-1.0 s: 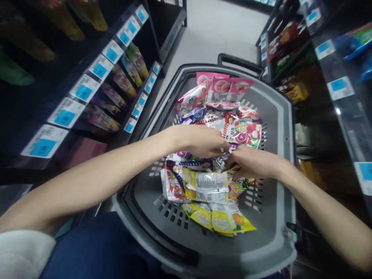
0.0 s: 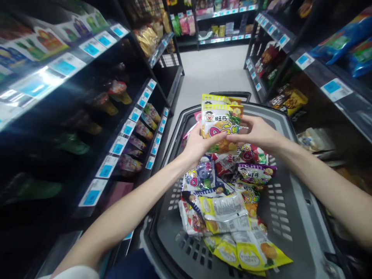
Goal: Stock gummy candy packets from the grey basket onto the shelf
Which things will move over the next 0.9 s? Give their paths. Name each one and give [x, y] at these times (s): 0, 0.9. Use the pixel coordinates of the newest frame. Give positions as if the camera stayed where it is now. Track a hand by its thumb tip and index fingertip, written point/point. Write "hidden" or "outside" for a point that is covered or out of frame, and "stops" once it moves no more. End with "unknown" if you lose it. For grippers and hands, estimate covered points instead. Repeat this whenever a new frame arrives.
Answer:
bunch of yellow pineapple QQ gummy packets: [221, 124] [231, 119]
left hand: [229, 135]/[220, 123] [222, 124]/[221, 124]
right hand: [227, 136]/[224, 123] [243, 108]/[234, 104]

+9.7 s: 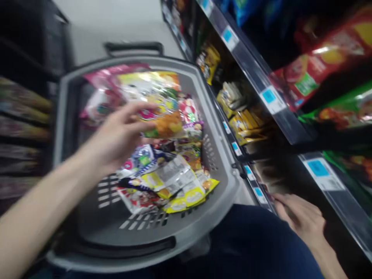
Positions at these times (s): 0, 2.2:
bunch of yellow pineapple QQ gummy packets: [152, 105] [194, 146]
left hand: [164, 122]/[165, 112] [185, 168]/[194, 138]
right hand: [274, 201]/[267, 195] [229, 118]/[222, 121]

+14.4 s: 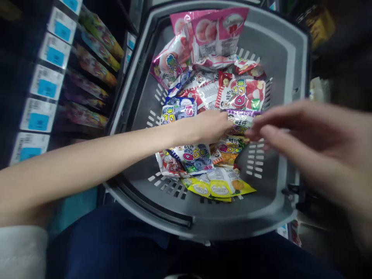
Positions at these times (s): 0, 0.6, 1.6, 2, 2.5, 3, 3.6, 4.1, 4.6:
yellow pineapple QQ gummy packet: [230, 147] [227, 111] [242, 87] [251, 90] [254, 88] [252, 87] [251, 78] stops
right hand: [254, 135]/[247, 131] [214, 104]/[226, 118] unknown

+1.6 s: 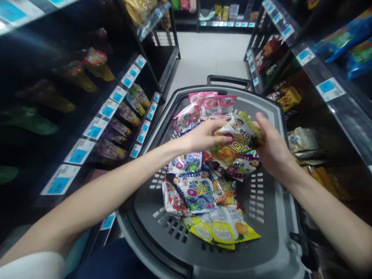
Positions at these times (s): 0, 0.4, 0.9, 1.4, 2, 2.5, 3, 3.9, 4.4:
yellow pineapple QQ gummy packet: [235, 141] [242, 144] [243, 144] [242, 143] [241, 136] [241, 137] [241, 136] [241, 127] [239, 120]
left hand: [233, 141]/[235, 138] [239, 172]/[242, 148] [237, 172]/[242, 152] [235, 172]/[240, 151] [233, 163]/[243, 140] [232, 163]/[241, 141] [230, 163]/[240, 140] [232, 158]/[240, 132] [228, 146]/[234, 125]

